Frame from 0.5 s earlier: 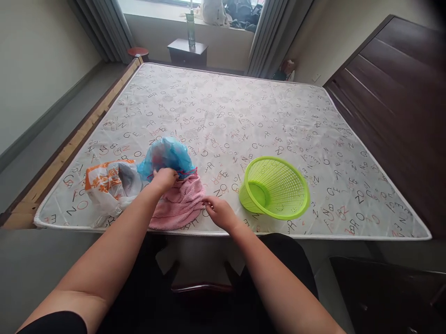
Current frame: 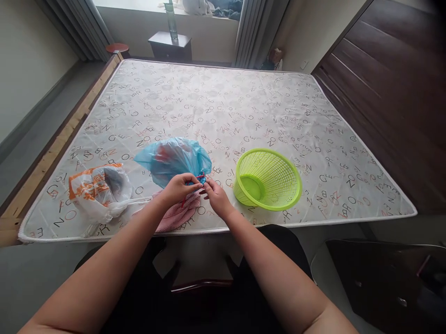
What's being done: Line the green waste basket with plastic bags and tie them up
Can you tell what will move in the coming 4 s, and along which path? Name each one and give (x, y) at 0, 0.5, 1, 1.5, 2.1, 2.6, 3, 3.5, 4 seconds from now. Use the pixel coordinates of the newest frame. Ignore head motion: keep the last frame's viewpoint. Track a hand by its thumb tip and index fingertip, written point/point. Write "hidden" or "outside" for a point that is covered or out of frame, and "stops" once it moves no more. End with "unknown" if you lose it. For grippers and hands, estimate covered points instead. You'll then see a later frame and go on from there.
blue plastic bag with red drawstring: (174, 161) (192, 160) (191, 159) (194, 162) (196, 162) (194, 164) (199, 166) (196, 163) (196, 164)
left hand: (203, 185)/(198, 187) (203, 178)/(202, 176) (197, 174)/(194, 179) (202, 191)/(202, 196) (200, 185)/(192, 190) (185, 166)/(182, 170) (191, 167)/(187, 172) (177, 161)/(173, 164) (178, 166)/(175, 169)
right hand: (204, 184)/(200, 185) (206, 182)/(205, 184) (202, 187)/(204, 193) (203, 184)/(205, 183) (206, 182)/(205, 183) (199, 185)/(201, 183) (205, 183)/(205, 188) (217, 179)/(213, 182) (217, 180)/(221, 185)

